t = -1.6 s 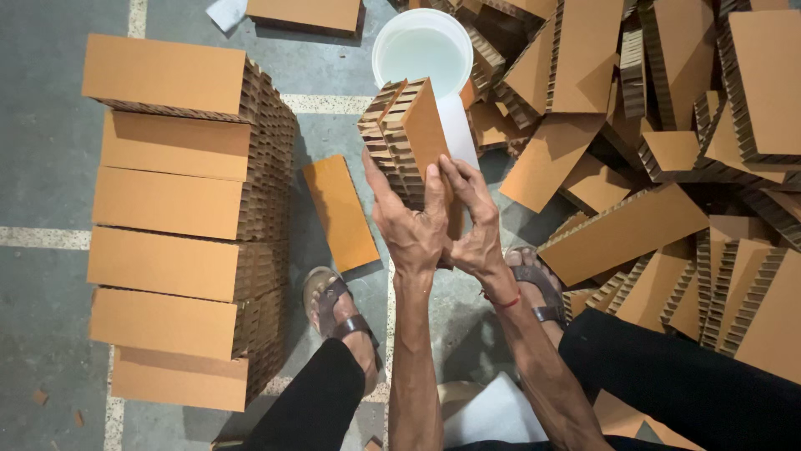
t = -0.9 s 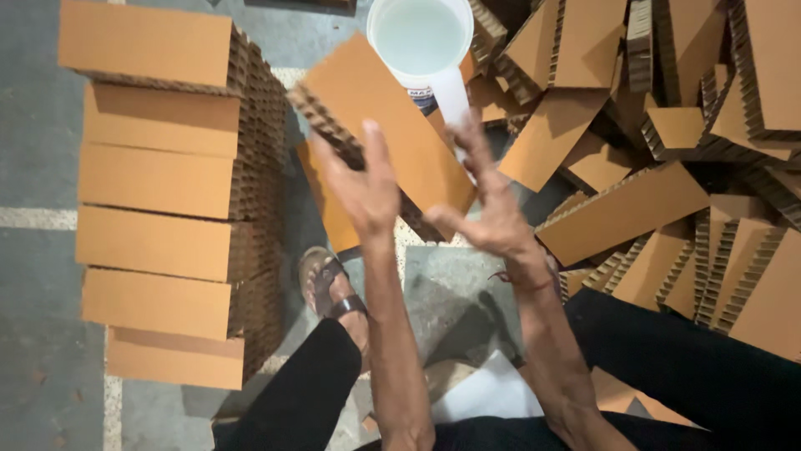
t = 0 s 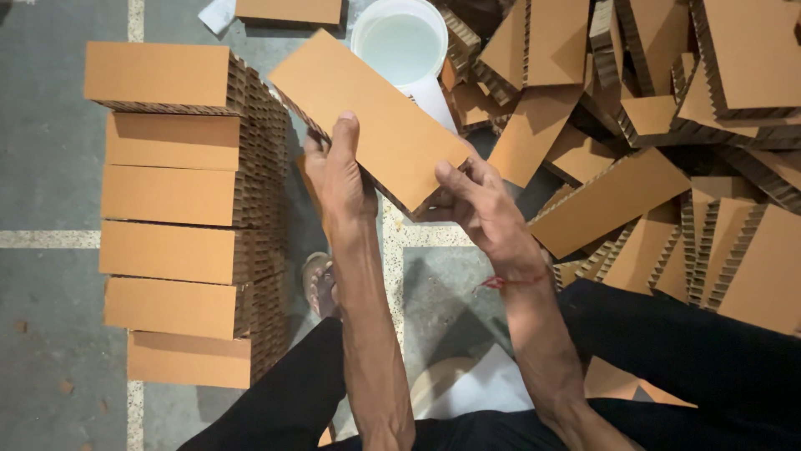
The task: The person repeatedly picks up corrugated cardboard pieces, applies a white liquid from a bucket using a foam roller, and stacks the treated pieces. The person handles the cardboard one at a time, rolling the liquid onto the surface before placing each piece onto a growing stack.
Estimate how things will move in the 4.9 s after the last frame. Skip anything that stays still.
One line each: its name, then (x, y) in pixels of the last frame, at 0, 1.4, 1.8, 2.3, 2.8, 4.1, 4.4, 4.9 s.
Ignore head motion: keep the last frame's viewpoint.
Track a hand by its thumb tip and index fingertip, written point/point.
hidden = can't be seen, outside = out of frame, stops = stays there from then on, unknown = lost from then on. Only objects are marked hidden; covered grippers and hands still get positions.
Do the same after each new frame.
double-layer honeycomb cardboard block: (369, 121) (430, 138) (431, 129) (434, 130) (435, 130) (435, 132) (420, 127) (419, 131)
left hand: (347, 117)/(332, 107) (468, 140)/(419, 106) (469, 144)/(424, 116) (467, 150)/(424, 124) (466, 154)/(424, 125) (469, 155)/(432, 131) (426, 127)/(403, 131) (402, 121)/(399, 122)
right hand: (443, 166)/(422, 137) (436, 248)/(400, 239) (435, 239)/(408, 228) (435, 237)/(409, 226) (437, 238)/(411, 228) (436, 231)/(412, 221) (466, 206)/(447, 185) (474, 205)/(456, 178)

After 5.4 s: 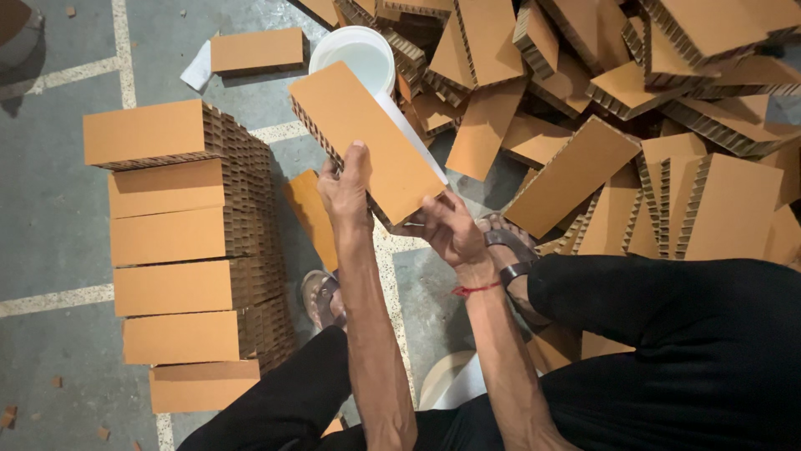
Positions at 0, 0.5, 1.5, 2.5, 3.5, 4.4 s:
double-layer honeycomb cardboard block: (365, 144) (369, 145) (370, 144) (365, 133) (385, 134) (386, 137)
left hand: (357, 145)/(352, 140) (364, 147)/(355, 140) (369, 148)/(354, 139) (362, 146)/(372, 136) (389, 153)/(377, 135) (386, 155)/(381, 140)
right hand: (431, 200)/(413, 180) (423, 194)/(408, 180) (427, 197)/(412, 182) (443, 180)/(423, 147) (420, 179)/(414, 156) (418, 181)/(416, 160)

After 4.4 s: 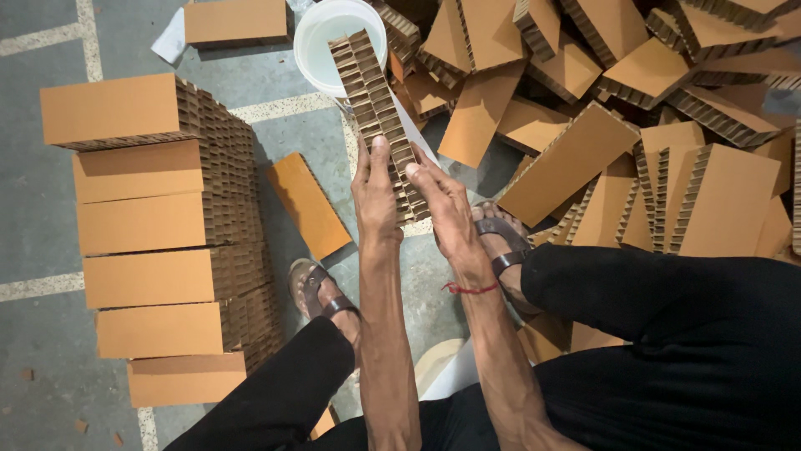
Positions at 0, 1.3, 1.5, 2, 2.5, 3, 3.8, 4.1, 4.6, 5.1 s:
double-layer honeycomb cardboard block: (379, 123) (389, 113) (388, 112) (372, 127) (392, 146) (404, 164) (418, 162) (423, 161) stops
left hand: (380, 143)/(373, 125) (397, 145)/(380, 119) (397, 147)/(376, 118) (400, 149)/(357, 139) (399, 148)/(373, 127) (385, 143)/(390, 142) (418, 154)/(404, 128) (429, 153)/(407, 119) (435, 154)/(415, 127) (436, 153)/(415, 124)
right hand: (414, 171)/(411, 147) (413, 189)/(420, 138) (413, 189)/(419, 138) (393, 222)/(442, 135) (436, 210)/(430, 162) (432, 180)/(417, 193) (418, 228)/(416, 187) (422, 226)/(412, 192) (428, 230)/(415, 196) (430, 231)/(413, 197)

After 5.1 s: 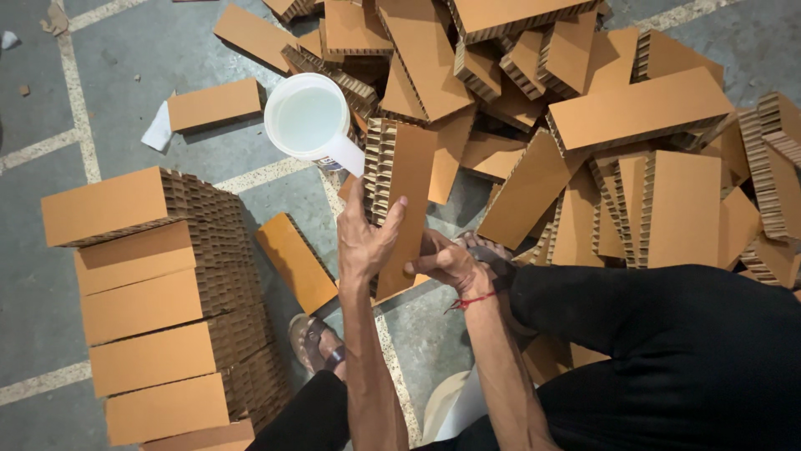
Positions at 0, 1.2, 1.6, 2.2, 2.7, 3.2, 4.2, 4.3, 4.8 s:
double-layer honeycomb cardboard block: (398, 203) (400, 204) (358, 187) (372, 177) (362, 160) (256, 283) (89, 252) (88, 252) (96, 254)
left hand: (401, 199)/(379, 174) (396, 220)/(379, 182) (347, 172)/(345, 163) (371, 175)/(374, 179) (366, 155)/(348, 134) (247, 270)/(270, 235) (158, 282)/(106, 294) (174, 278)/(124, 290) (191, 278)/(148, 286)
right hand: (412, 269)/(392, 239) (405, 272)/(395, 234) (410, 242)/(393, 216) (415, 214)/(398, 207) (421, 211)/(412, 182) (379, 246)/(360, 225) (171, 242)/(190, 239) (169, 241)/(188, 240) (183, 252)/(201, 232)

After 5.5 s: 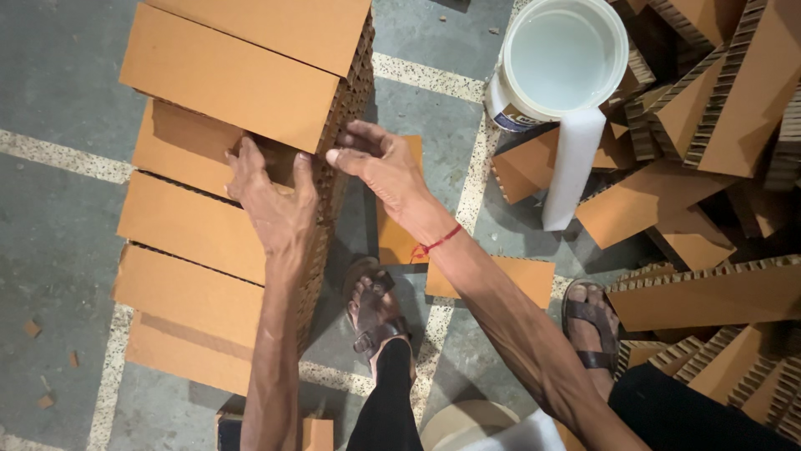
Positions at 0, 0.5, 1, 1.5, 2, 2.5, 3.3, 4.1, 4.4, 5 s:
double-layer honeycomb cardboard block: (232, 79) (250, 94) stops
tan honeycomb cardboard piece: (489, 278) (489, 278) (488, 281) (452, 213) (434, 212) (559, 267) (698, 262) (657, 280) stops
orange honeycomb cardboard piece: (400, 215) (400, 215) (400, 215) (400, 215) (408, 209) (508, 241) (618, 214) (583, 236) stops
left hand: (304, 161)/(246, 140) (366, 228)/(345, 207) (402, 282)/(405, 277) (382, 276)/(397, 278) (379, 271)/(390, 272) (562, 350)/(532, 223) (734, 356)/(745, 223) (694, 358)/(704, 236) (692, 362)/(709, 241) (693, 363)/(710, 241)
right hand: (334, 158)/(346, 127) (453, 213)/(469, 187) (501, 299)/(490, 255) (417, 237)/(473, 180) (405, 232)/(451, 177) (586, 356)/(618, 244) (769, 381)/outside (731, 386)/outside (730, 389)/outside (722, 383)/(799, 274)

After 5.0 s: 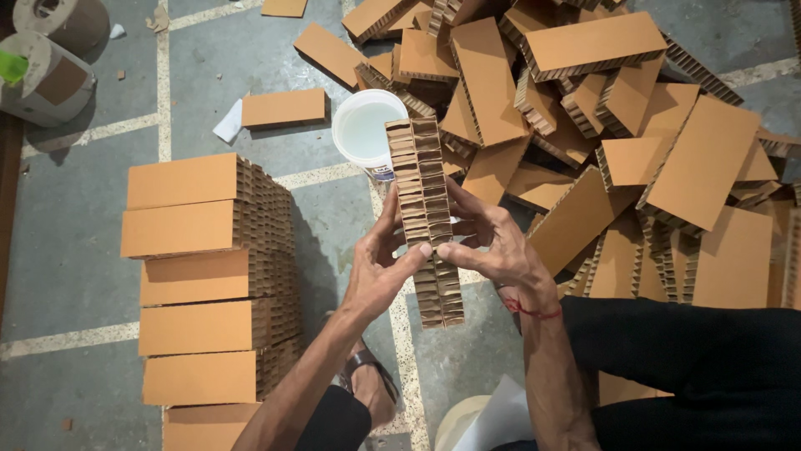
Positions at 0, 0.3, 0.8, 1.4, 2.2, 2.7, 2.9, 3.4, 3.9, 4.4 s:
tan honeycomb cardboard piece: (437, 222) (439, 220) (428, 178) (431, 184) (426, 184) (426, 183) (427, 182) (357, 160) (304, 156) (307, 158)
orange honeycomb cardboard piece: (413, 223) (415, 221) (401, 180) (404, 188) (400, 188) (400, 187) (400, 186) (336, 175) (287, 176) (291, 177)
left hand: (424, 249)/(393, 181) (426, 248)/(393, 180) (414, 215)/(375, 154) (426, 205)/(383, 157) (418, 206)/(381, 163) (420, 206)/(382, 165) (421, 205)/(383, 164) (363, 186)/(324, 161) (326, 189)/(278, 172) (325, 190)/(270, 171)
right hand: (443, 252)/(443, 174) (446, 249)/(442, 174) (448, 244)/(441, 166) (436, 252)/(424, 185) (431, 257)/(421, 190) (431, 257)/(420, 191) (431, 256)/(422, 190) (421, 252)/(436, 178) (392, 254)/(392, 231) (390, 257)/(387, 234)

